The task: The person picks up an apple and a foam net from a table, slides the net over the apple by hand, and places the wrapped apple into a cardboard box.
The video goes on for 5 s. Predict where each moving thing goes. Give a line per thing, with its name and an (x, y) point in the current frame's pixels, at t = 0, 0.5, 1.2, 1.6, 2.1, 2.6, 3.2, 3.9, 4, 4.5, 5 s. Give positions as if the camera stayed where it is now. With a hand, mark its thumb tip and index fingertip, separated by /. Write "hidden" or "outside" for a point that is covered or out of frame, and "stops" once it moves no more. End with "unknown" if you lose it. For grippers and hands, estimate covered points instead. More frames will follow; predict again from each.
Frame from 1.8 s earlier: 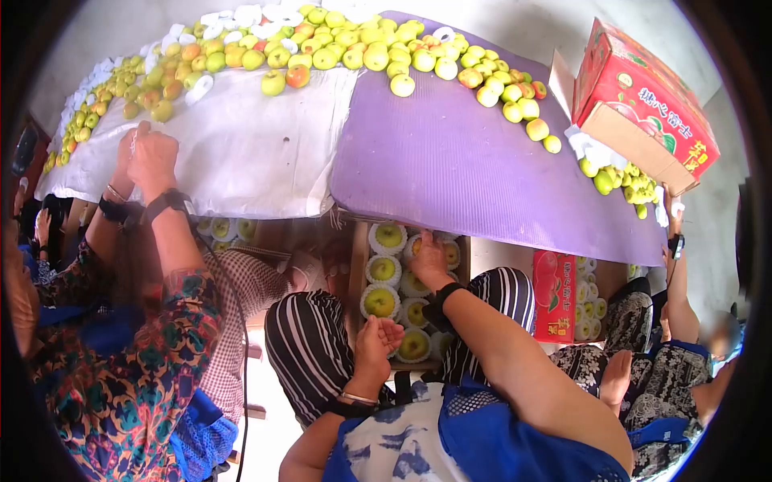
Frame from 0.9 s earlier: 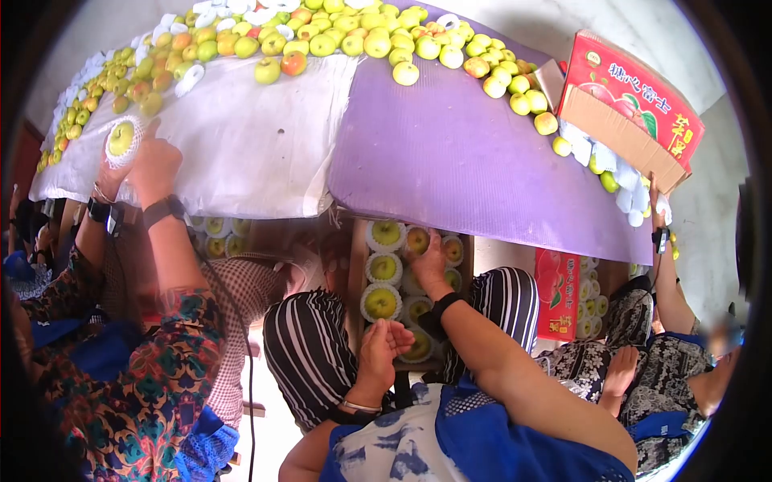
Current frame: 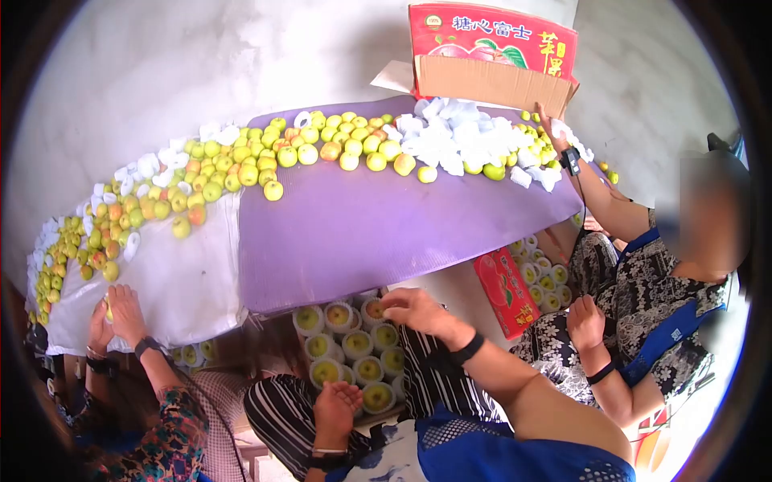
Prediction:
white foam net sleeve: hidden hidden hidden hidden hidden (422, 141) (300, 254) (316, 262) (314, 263) (323, 273) (302, 254)
left hand: (323, 382)/(344, 385) (257, 277)/(273, 280) (289, 259)/(302, 263) (293, 260)/(304, 262) (292, 263)/(303, 266) (293, 259)/(304, 262) (289, 253)/(296, 247) (313, 268)/(314, 261) (298, 265)/(299, 255) (310, 273)/(311, 264) (289, 264)/(287, 258)
right hand: (387, 312)/(382, 304) (413, 238)/(413, 231) (409, 165)/(407, 161) (413, 159)/(414, 154) (418, 168)/(417, 162) (418, 154)/(415, 147) (324, 253)/(320, 254) (328, 255)/(322, 248) (326, 250)/(318, 248) (324, 255)/(321, 255) (321, 247)/(318, 248)

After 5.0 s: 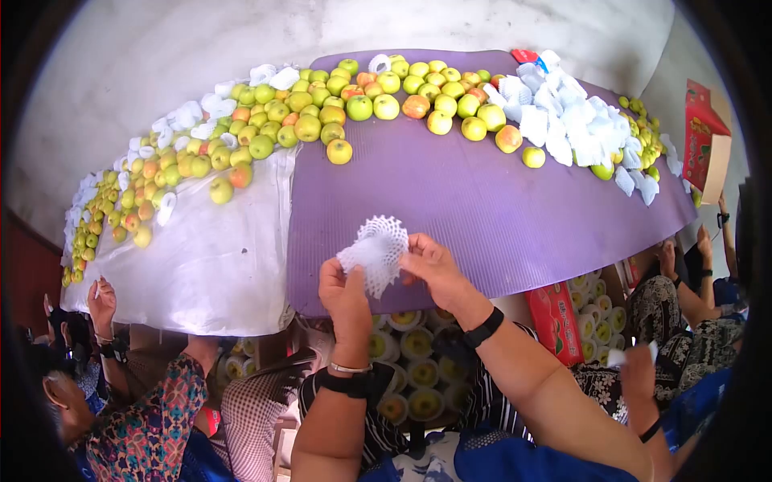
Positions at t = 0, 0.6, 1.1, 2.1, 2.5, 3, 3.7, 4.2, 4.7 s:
white foam net sleeve: (375, 254) (391, 263) (394, 258) (374, 266) (374, 276) (366, 294) hidden hidden hidden
left hand: (356, 267)/(354, 257) (379, 272)/(375, 256) (360, 263)/(372, 249) (371, 262)/(368, 250) (390, 291)/(379, 249) (362, 275)/(369, 275) (448, 339)/(425, 349) (467, 329)/(438, 346) (484, 339)/(444, 353)
right hand: (404, 248)/(399, 247) (396, 265)/(387, 254) (424, 235)/(401, 232) (378, 312)/(368, 275) (385, 314)/(372, 296) (371, 318)/(360, 302) (372, 300)/(386, 298) (377, 296)/(405, 299) (378, 299)/(404, 301)

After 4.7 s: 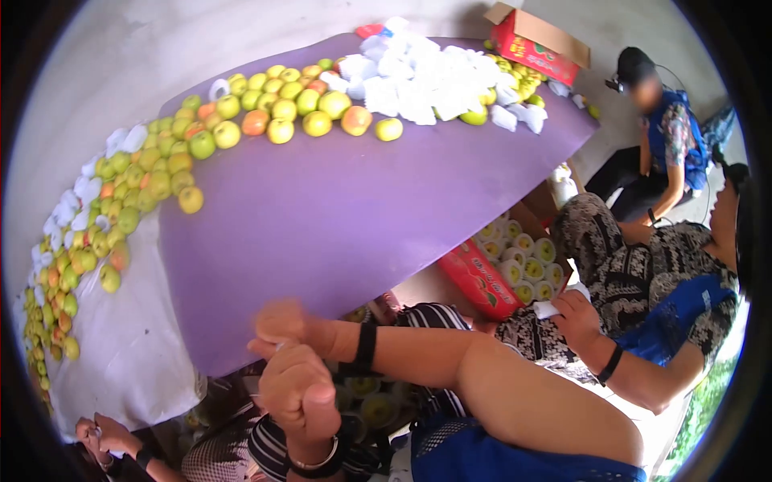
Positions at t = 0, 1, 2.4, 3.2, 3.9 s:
white foam net sleeve: hidden (262, 333) (230, 310) (209, 320) (211, 299)
yellow-green apple with red blush: (356, 119) (356, 119) (347, 134) (267, 261) (259, 280)
left hand: (328, 388)/(317, 397) (231, 350)/(232, 335) (205, 325)/(206, 321) (186, 335)/(189, 332) (202, 332)/(210, 298)
right hand: (255, 348)/(280, 341) (270, 335)/(274, 329) (346, 134)/(352, 112) (287, 264)/(247, 240) (251, 301)/(253, 259)

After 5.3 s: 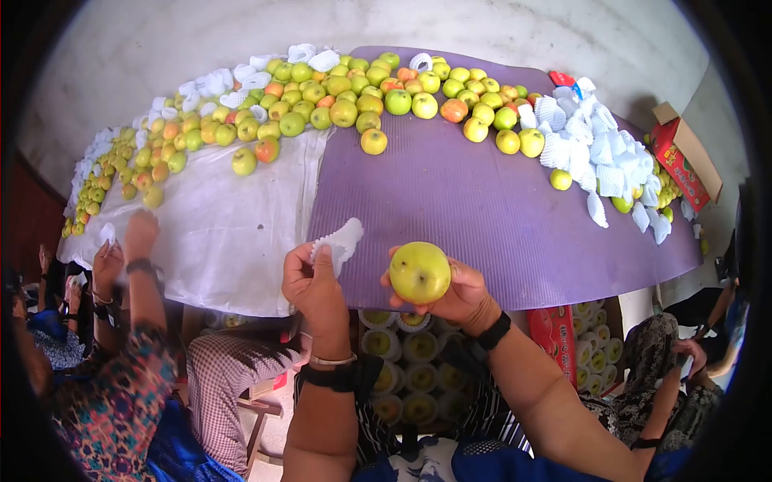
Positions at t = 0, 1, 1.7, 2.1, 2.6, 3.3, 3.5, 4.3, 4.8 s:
white foam net sleeve: (338, 246) (357, 242) (380, 243) (383, 249) (394, 246) (397, 243) (399, 237) (408, 234) (401, 244)
yellow-green apple with red blush: (420, 272) (419, 276) (422, 257) (421, 266) (415, 258) (410, 264) (402, 256) (407, 255) (393, 256)
left hand: (323, 247)/(320, 249) (348, 249)/(338, 256) (390, 255)/(381, 258) (391, 257)/(385, 258) (389, 257)/(386, 255) (409, 270)/(389, 244) (396, 260)/(381, 240) (404, 264)/(383, 244) (397, 257)/(386, 238)
right hand: (454, 269)/(397, 255) (438, 299)/(408, 246) (441, 272)/(413, 236) (447, 275)/(408, 244) (416, 280)/(418, 238) (412, 284)/(416, 240) (427, 264)/(432, 229) (438, 259)/(438, 239) (422, 272)/(429, 243)

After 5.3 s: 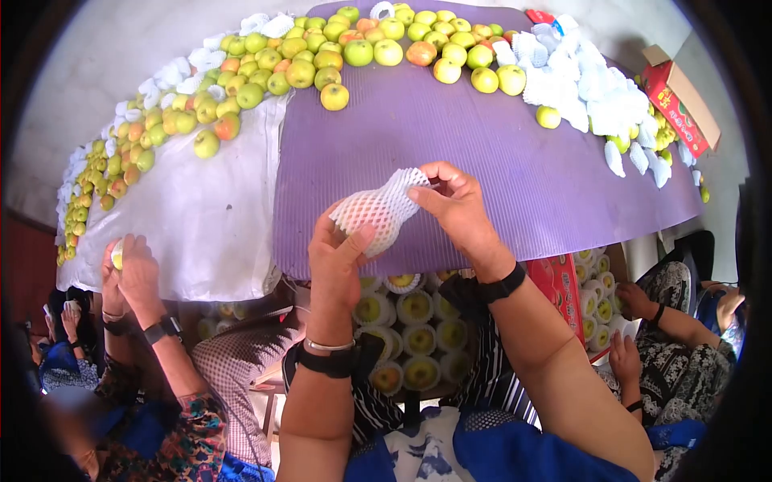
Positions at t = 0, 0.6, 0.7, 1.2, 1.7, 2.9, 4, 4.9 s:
white foam net sleeve: (379, 212) (379, 211) (381, 213) (388, 213) (368, 209) (385, 233) (376, 223) (360, 240)
yellow-green apple with red blush: (365, 223) (366, 222) (370, 224) (380, 223) (364, 220) (389, 234) (376, 223) (361, 239)
left hand: (371, 226)/(354, 199) (366, 225)/(350, 199) (367, 224)/(352, 199) (373, 225)/(361, 199) (365, 225)/(351, 200) (368, 234)/(372, 198) (345, 225)/(369, 198) (319, 221)/(351, 206)
right hand: (411, 190)/(410, 182) (413, 199)/(408, 194) (408, 206)/(400, 199) (399, 204)/(394, 186) (383, 227)/(375, 212) (404, 213)/(400, 192) (413, 192)/(407, 195) (388, 263)/(377, 182)

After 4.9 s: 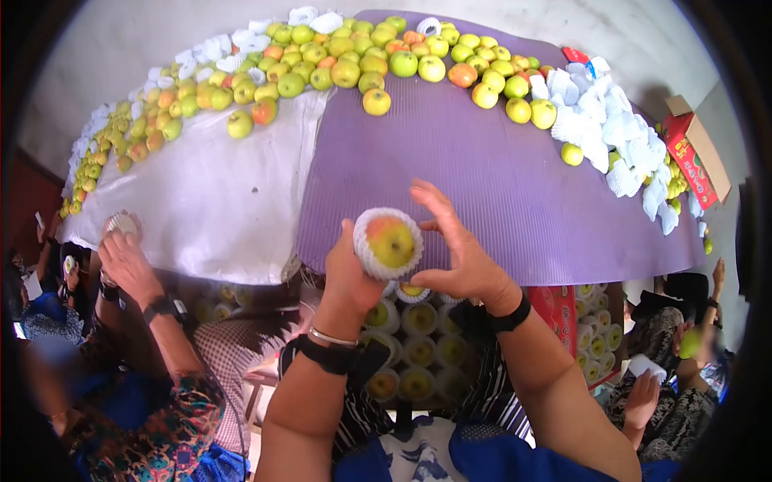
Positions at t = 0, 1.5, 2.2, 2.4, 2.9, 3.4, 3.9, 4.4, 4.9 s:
white foam net sleeve: (388, 242) (446, 283) (447, 284) (442, 287) (448, 291) stops
yellow-green apple with red blush: (390, 242) (446, 283) (447, 284) (442, 287) (448, 291) stops
white foam net sleeve: hidden hidden hidden hidden hidden (572, 129) (568, 125) (436, 213) (399, 230)
left hand: (353, 218)/(386, 209) (335, 242)/(363, 243) (355, 248)/(373, 249) (362, 245)/(380, 245) (376, 242)/(391, 245) (389, 234)/(401, 238) (398, 230)/(408, 237) (393, 224)/(406, 219) (397, 233)/(394, 220)
right hand: (420, 267)/(421, 189) (436, 288)/(460, 262) (434, 295)/(450, 270) (432, 295)/(456, 267) (431, 318)/(444, 295) (563, 161)/(570, 151) (559, 142)/(564, 133) (485, 206)/(478, 210) (416, 252)/(416, 228)

